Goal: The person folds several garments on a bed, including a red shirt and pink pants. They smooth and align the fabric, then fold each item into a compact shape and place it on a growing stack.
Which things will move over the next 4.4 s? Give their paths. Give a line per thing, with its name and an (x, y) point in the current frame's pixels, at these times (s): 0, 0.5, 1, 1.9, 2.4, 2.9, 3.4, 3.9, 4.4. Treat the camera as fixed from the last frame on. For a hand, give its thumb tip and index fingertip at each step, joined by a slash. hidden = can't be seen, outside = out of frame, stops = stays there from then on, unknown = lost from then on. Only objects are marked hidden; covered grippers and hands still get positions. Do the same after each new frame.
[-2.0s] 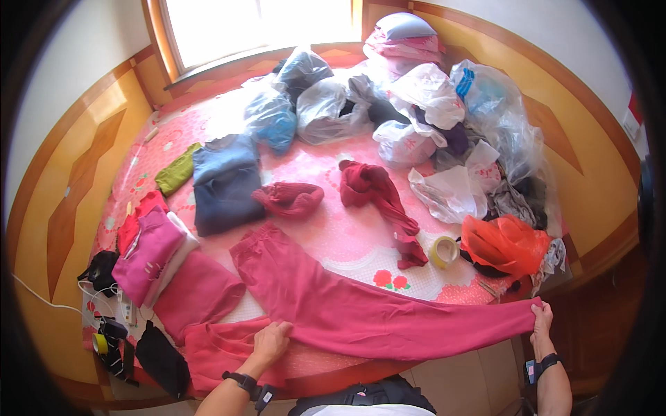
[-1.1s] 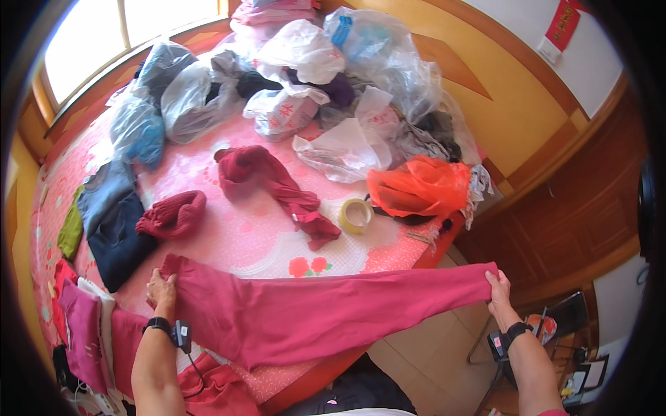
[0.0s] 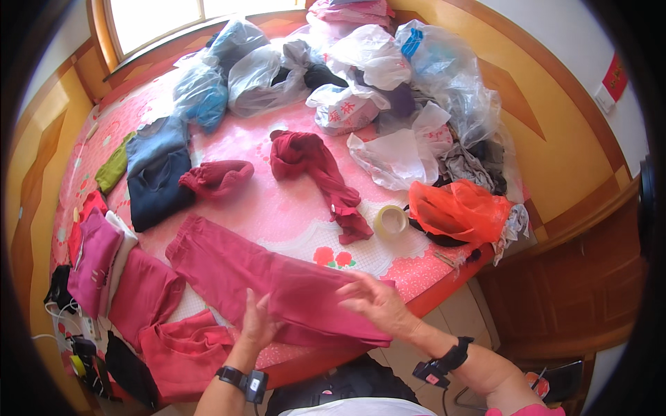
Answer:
left hand: (250, 287)/(282, 288) (267, 284)/(267, 280) (247, 285)/(245, 283) (265, 292)/(251, 273) (252, 281)/(242, 274) (245, 271)/(240, 270) (247, 273)/(239, 272) (313, 310)/(318, 300) (273, 276)/(265, 275)
right hand: (348, 301)/(344, 283) (394, 311)/(393, 304) (343, 312)/(340, 294) (342, 322)/(338, 299) (340, 322)/(337, 298) (339, 321)/(337, 298) (338, 320)/(336, 296) (331, 266)/(335, 284) (377, 287)/(377, 283)

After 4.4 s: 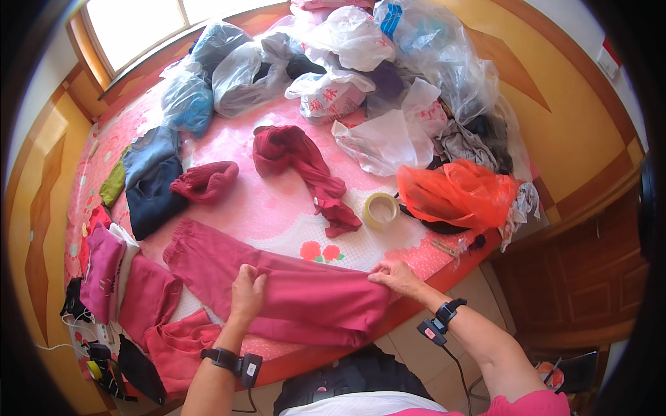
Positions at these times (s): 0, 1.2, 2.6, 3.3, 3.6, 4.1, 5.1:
pink pants: (276, 289) (289, 295) (261, 282) (261, 282) (261, 282) (261, 282) (272, 292)
left hand: (261, 274)/(254, 273) (293, 267)/(298, 264) (326, 309)/(323, 283) (281, 287)/(266, 274) (283, 282)/(271, 279) (279, 281)/(263, 263) (199, 263)/(179, 257)
right hand: (370, 280)/(371, 276) (390, 329)/(398, 322) (350, 304)/(365, 279) (352, 305)/(367, 279) (350, 304)/(363, 278) (335, 309)/(340, 281) (346, 307)/(353, 277)

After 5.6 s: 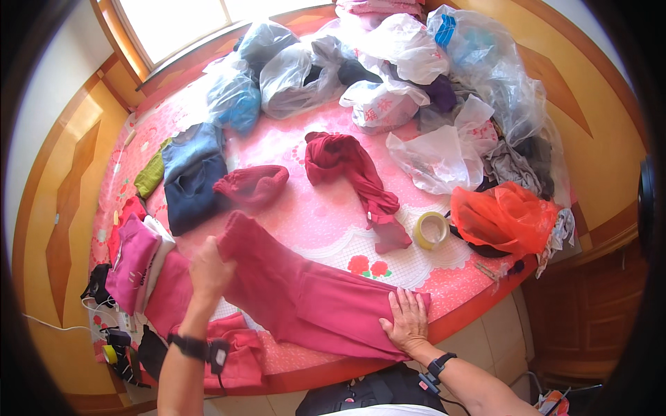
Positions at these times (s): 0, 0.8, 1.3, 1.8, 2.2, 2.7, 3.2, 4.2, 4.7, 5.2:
pink pants: (310, 298) (355, 311) (358, 316) (354, 314) (221, 302) (193, 297) (175, 295) stops
dark red long-sleeved shirt: (352, 173) (352, 173) (352, 173) (352, 173) (352, 173) (352, 173) (352, 173) (336, 196) (316, 276) (316, 283)
left hand: (231, 261)/(218, 248) (306, 298)/(290, 292) (319, 291)/(298, 292) (316, 291)/(306, 289) (188, 300)/(180, 301) (170, 321)/(163, 326) (197, 280)/(180, 266) (287, 320)/(289, 311) (316, 342)/(315, 342) (267, 339)/(266, 336)
right hand: (381, 320)/(393, 293) (393, 312)/(411, 291) (406, 327)/(426, 304) (407, 322)/(411, 308) (262, 284)/(269, 271) (234, 289)/(235, 275) (346, 318)/(344, 296) (336, 276)/(334, 268) (335, 279)/(350, 272) (357, 282)/(350, 284)

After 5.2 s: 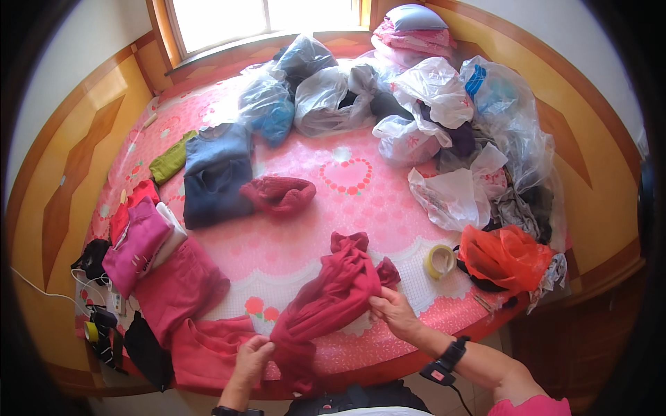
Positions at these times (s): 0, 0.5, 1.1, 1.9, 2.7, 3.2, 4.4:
dark red long-sleeved shirt: (331, 296) (350, 309) (334, 274) (307, 274) (315, 292) (324, 261) (328, 286)
left hand: (272, 345)/(272, 343) (294, 318)/(289, 313) (222, 250)/(225, 248) (194, 336)/(192, 329) (272, 371)/(273, 361) (196, 274)/(197, 267) (226, 217)/(228, 215)
right hand: (373, 299)/(365, 300) (400, 311)/(405, 309) (422, 249)/(423, 245) (402, 330)/(395, 326) (417, 348)/(412, 342) (462, 243)/(459, 240) (455, 187)/(454, 182)

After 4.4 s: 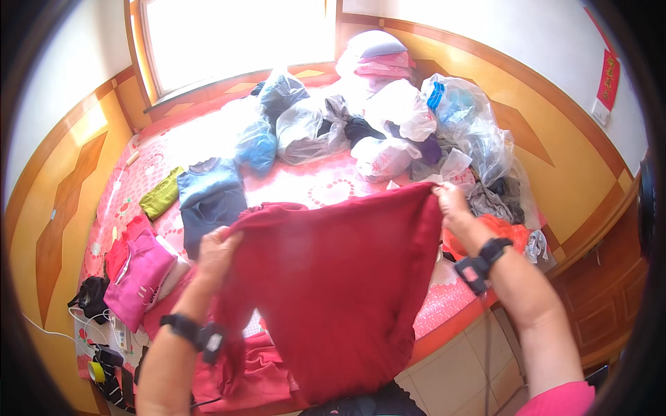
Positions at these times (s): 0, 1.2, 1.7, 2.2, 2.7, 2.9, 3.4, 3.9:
dark red long-sleeved shirt: (335, 291) (327, 297) (331, 302) (329, 302) (343, 314) (338, 311) stops
left hand: (240, 236)/(240, 235) (320, 362)/(297, 343) (302, 369)/(293, 360) (309, 375)/(299, 376) (316, 396)/(309, 397) (326, 393)/(318, 390) (323, 366)/(303, 340) (318, 358)/(309, 346)
right hand: (430, 188)/(428, 184) (384, 330)/(387, 310) (445, 284)/(450, 278) (391, 335)/(395, 331) (430, 326)/(438, 324) (413, 318)/(417, 306) (393, 307)/(397, 280) (392, 317)/(394, 298)

